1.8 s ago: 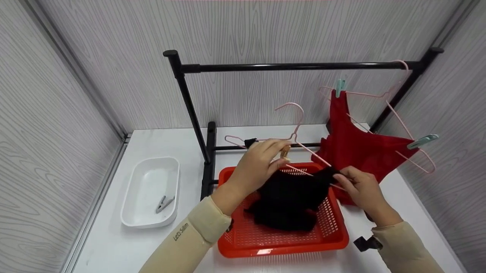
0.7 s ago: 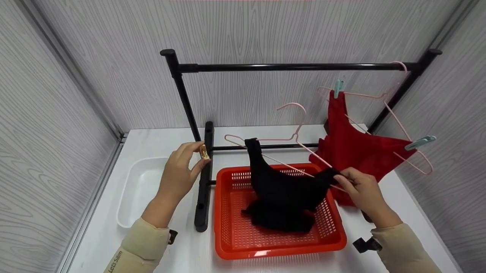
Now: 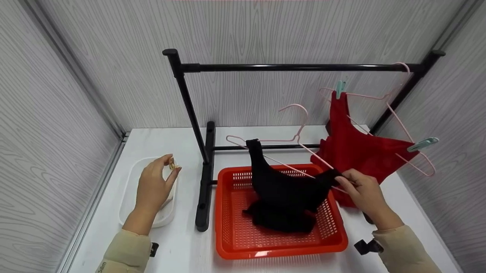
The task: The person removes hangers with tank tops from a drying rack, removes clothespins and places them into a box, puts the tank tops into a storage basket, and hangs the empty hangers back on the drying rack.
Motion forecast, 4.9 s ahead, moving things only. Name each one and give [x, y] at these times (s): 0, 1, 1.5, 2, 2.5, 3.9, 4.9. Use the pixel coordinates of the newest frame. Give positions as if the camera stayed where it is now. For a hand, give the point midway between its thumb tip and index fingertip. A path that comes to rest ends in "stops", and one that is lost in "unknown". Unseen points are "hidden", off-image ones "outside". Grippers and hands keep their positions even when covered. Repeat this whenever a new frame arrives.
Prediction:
yellow clothespin: [172, 164] [157, 182] [160, 187] [162, 192] [161, 194] hidden [157, 201]
left hand: [173, 159] [156, 177] [157, 183] [158, 187] [156, 190] [162, 175] [207, 145]

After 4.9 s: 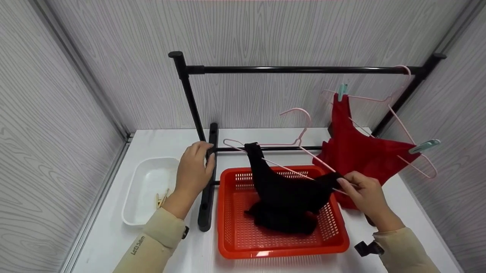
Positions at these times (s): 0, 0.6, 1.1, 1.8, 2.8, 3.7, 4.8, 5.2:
pink wire hanger: [293, 155] [293, 156] [291, 158] [291, 159] [298, 162] [302, 163] [307, 162] [307, 162]
left hand: [210, 145] [238, 142] [246, 145] [245, 150] [249, 153] [242, 154] [227, 156] [226, 158]
right hand: [336, 178] [336, 180] [336, 181] [336, 176] [328, 164] [335, 165] stops

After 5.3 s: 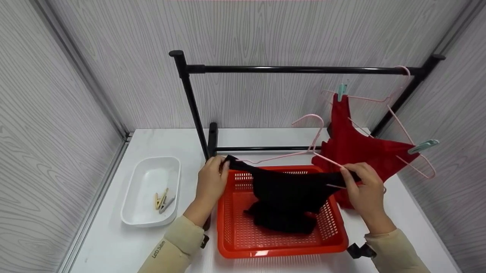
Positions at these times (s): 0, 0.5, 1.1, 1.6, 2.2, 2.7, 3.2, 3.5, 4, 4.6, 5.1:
black tank top: [291, 189] [291, 192] [290, 197] [290, 200] stops
left hand: [225, 159] [227, 164] [237, 172] [246, 180] [254, 192] [253, 196] [250, 189] [252, 182] [252, 170] [254, 156] [258, 158]

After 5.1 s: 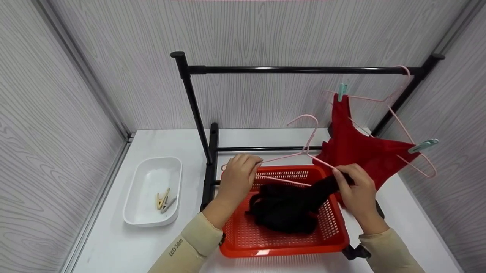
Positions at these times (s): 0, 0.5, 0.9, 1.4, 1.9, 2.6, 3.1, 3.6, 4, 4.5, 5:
pink wire hanger: [301, 165] [297, 164] [294, 164] [288, 161] [281, 157] [273, 153] [270, 152] [266, 148] [264, 146] [265, 145] [268, 146]
left hand: [259, 158] [254, 158] [252, 158] [246, 154] [238, 152] [230, 148] [227, 148] [223, 147] [221, 146] [223, 146] [226, 147]
right hand: [331, 167] [325, 168] [327, 166] [331, 166] [336, 162] [341, 160] [342, 160] [339, 161] [337, 163] [321, 168] [305, 178]

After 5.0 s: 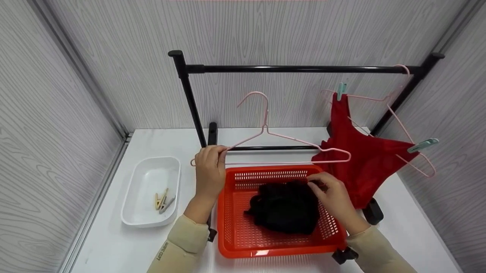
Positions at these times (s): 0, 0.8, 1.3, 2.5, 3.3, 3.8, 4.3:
pink wire hanger: [267, 146] [268, 148] [270, 148] [272, 149] [273, 150] stops
right hand: [304, 178] [292, 196] [289, 197] [313, 173] [338, 153] [331, 155] [329, 158]

